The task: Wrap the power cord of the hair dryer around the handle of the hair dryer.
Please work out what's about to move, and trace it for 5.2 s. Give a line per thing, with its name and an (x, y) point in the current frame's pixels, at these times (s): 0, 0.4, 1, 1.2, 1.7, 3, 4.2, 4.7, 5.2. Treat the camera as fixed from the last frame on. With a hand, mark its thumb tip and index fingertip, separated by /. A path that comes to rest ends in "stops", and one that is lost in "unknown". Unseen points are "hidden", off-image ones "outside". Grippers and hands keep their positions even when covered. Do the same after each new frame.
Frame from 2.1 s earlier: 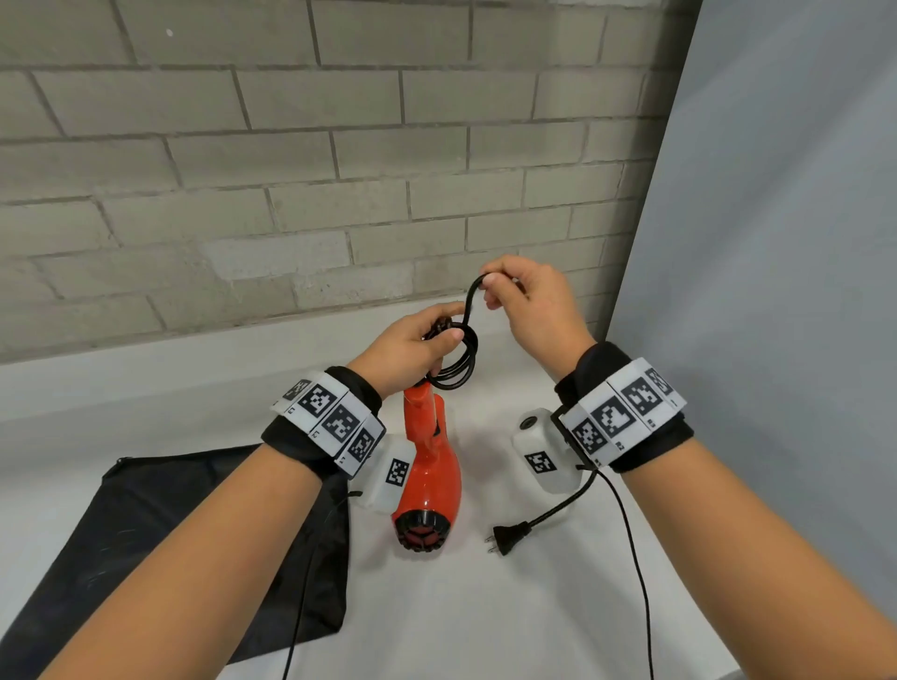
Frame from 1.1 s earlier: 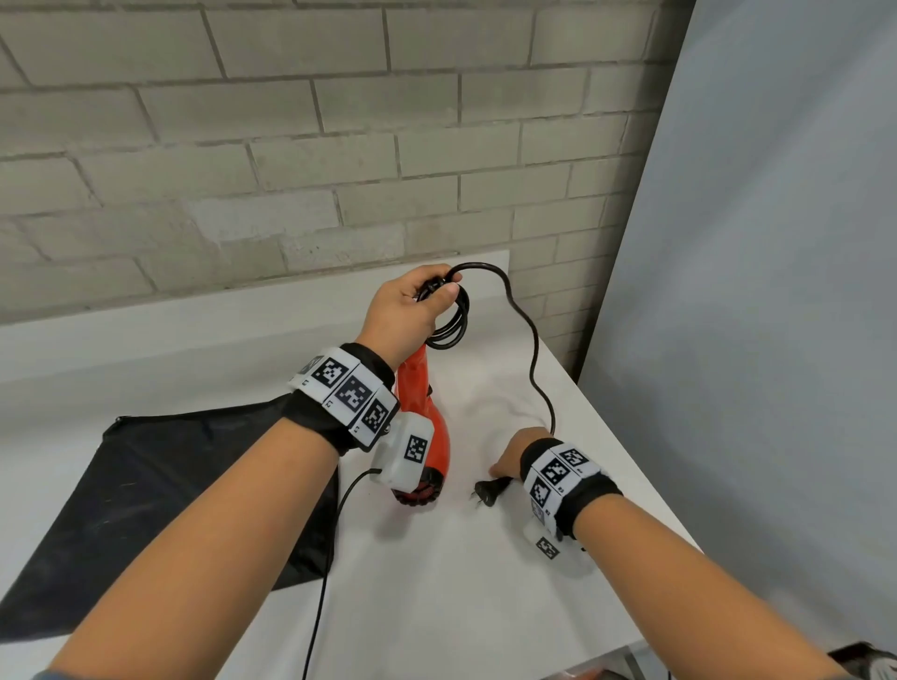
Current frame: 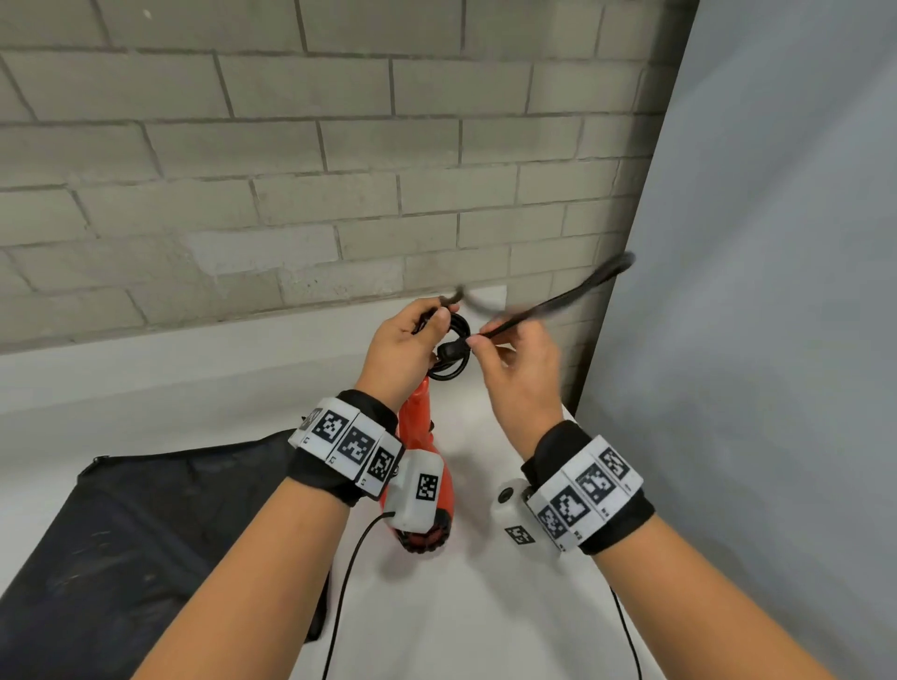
left hand: (443, 308)/(456, 303) (442, 305)/(456, 305) (453, 303)/(471, 305) (446, 297)/(469, 290) (451, 303)/(473, 306) (476, 332)/(492, 320) (455, 313)/(472, 312) (457, 305)/(474, 312) (474, 312)/(498, 315)
right hand: (472, 335)/(481, 331) (449, 343)/(454, 348) (467, 357)/(462, 351) (509, 432)/(507, 446) (487, 379)/(477, 392) (505, 289)/(486, 291) (534, 344)/(522, 348) (481, 348)/(478, 348) (472, 349)/(466, 321)

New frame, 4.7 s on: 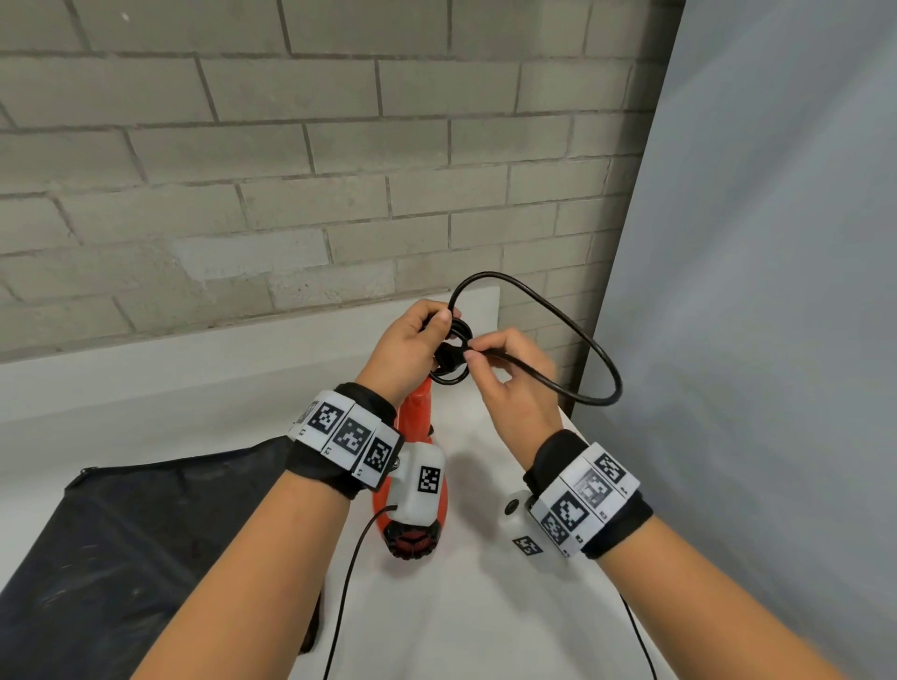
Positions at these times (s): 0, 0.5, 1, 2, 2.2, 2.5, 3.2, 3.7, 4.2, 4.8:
left hand: (446, 307)/(463, 314) (463, 315)/(487, 317) (449, 310)/(473, 318) (446, 331)/(456, 326) (449, 339)/(463, 317) (463, 349)/(482, 330) (446, 327)/(459, 324) (447, 320)/(458, 320) (462, 320)/(478, 321) (446, 311)/(460, 329)
right hand: (471, 351)/(467, 351) (462, 352)/(456, 324) (501, 426)/(494, 392) (482, 327)/(471, 337) (489, 284)/(478, 292) (482, 285)/(468, 291) (485, 458)/(475, 454) (514, 324)/(525, 321) (462, 353)/(466, 348) (475, 380)/(467, 378)

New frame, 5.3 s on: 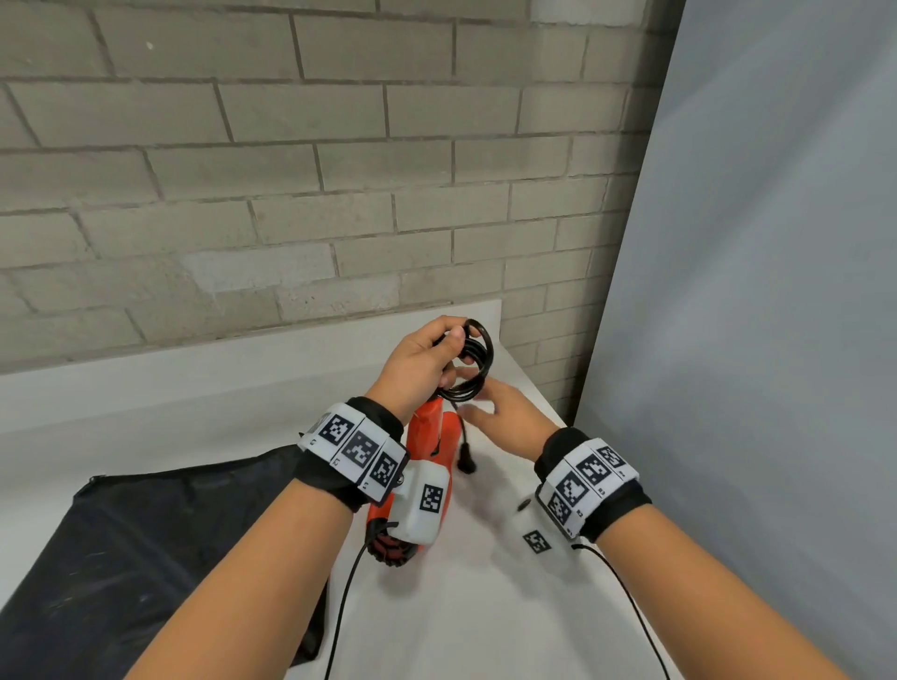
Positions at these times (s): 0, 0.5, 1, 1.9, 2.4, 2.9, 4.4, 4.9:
left hand: (459, 327)/(479, 333) (458, 338)/(462, 345) (472, 344)/(468, 349) (444, 323)/(460, 332) (434, 318)/(451, 329) (475, 338)/(485, 358) (479, 352)/(492, 346) (450, 330)/(462, 329)
right hand: (460, 405)/(453, 380) (498, 406)/(491, 408) (496, 332)/(484, 340) (522, 450)/(519, 451) (485, 350)/(483, 345) (472, 359)/(469, 343) (528, 320)/(522, 341) (531, 417)/(528, 426)

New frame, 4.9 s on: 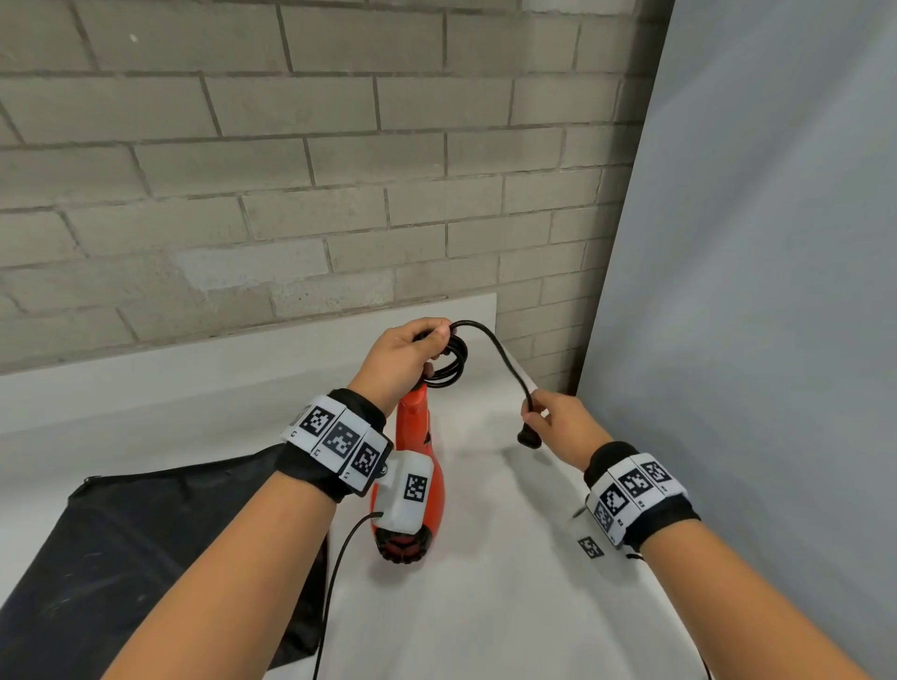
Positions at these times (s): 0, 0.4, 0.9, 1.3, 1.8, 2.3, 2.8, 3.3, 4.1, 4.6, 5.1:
left hand: (444, 324)/(456, 323) (423, 311)/(440, 319) (441, 319)/(460, 328) (462, 339)/(482, 332) (472, 342)/(492, 347) (471, 347)/(475, 338) (481, 367)/(490, 339) (480, 351)/(489, 338) (441, 323)/(455, 322) (464, 337)/(476, 337) (455, 333)/(474, 325)
right hand: (527, 411)/(524, 419) (486, 352)/(491, 349) (440, 355)/(457, 356) (455, 379)/(463, 356) (500, 409)/(477, 398) (547, 305)/(532, 316) (516, 279)/(502, 297) (520, 297)/(507, 307) (468, 352)/(481, 344) (457, 350)/(464, 335) (477, 384)/(475, 393)

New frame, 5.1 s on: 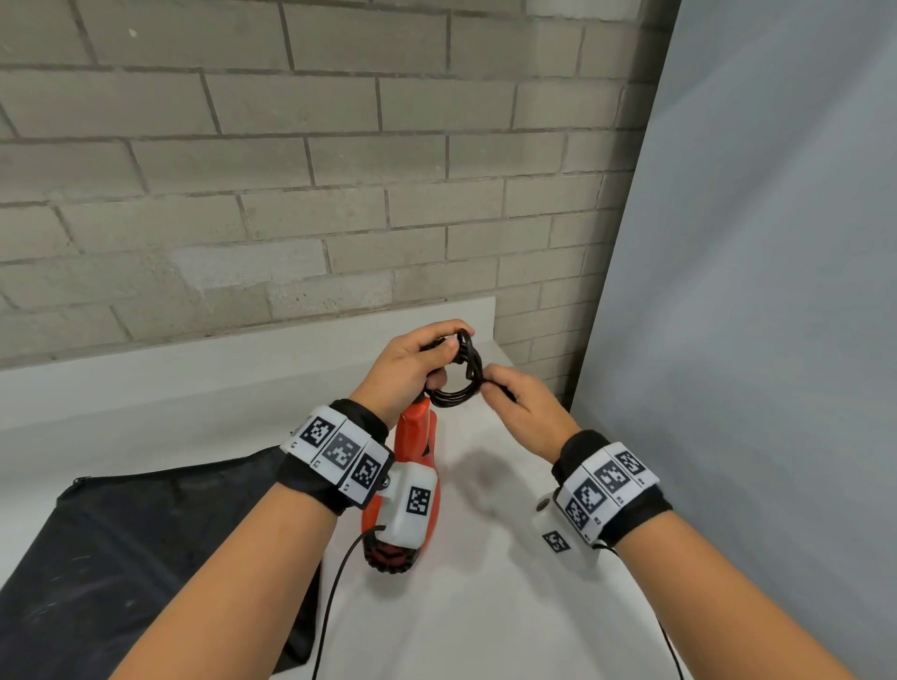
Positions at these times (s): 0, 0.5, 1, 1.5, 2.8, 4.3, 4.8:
orange hair dryer with black power cord: (413, 456) (415, 460) (410, 460) (414, 458) (416, 460) (421, 466) (427, 468)
left hand: (455, 338)/(474, 330) (474, 352)/(481, 341) (463, 345)/(473, 336) (453, 334)/(466, 326) (485, 363)/(485, 343) (452, 315)/(472, 306) (480, 359)/(481, 304)
right hand: (476, 389)/(474, 399) (530, 297)/(519, 303) (511, 323)/(499, 329) (476, 362)/(482, 358) (487, 368)/(483, 368) (459, 377)/(466, 326) (466, 363)/(498, 329)

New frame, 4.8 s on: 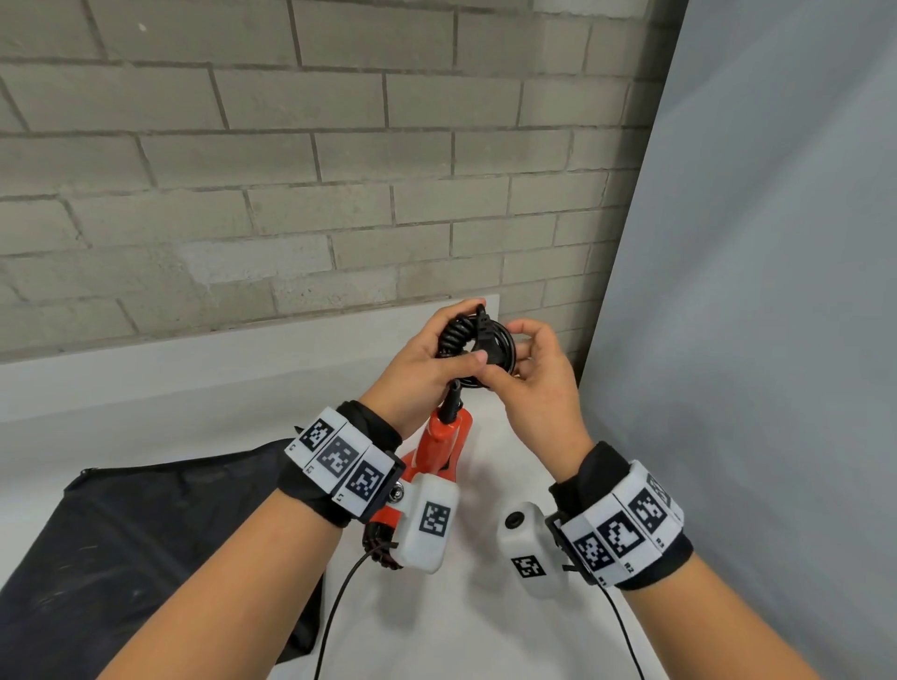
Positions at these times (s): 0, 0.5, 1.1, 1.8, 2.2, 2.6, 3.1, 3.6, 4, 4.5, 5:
orange hair dryer with black power cord: (432, 461) (436, 460) (437, 462) (439, 457) (440, 456) (436, 453) (443, 457) (454, 462) (445, 459) (453, 451) (451, 440)
left hand: (485, 355)/(487, 300) (480, 338)/(483, 303) (488, 357)/(482, 292) (492, 347)/(484, 289) (495, 353)/(491, 299) (492, 337)/(480, 295) (495, 351)/(483, 313) (500, 330)/(485, 334) (478, 333)/(476, 307) (493, 371)/(498, 338) (466, 468)/(473, 439)
right hand: (471, 358)/(503, 325) (488, 347)/(478, 339) (488, 348)/(482, 326) (495, 344)/(493, 332) (492, 352)/(501, 345) (497, 340)/(496, 338) (503, 337)/(506, 324) (502, 349)/(506, 331) (472, 443)/(460, 409) (477, 433)/(485, 410) (438, 493)/(419, 452)

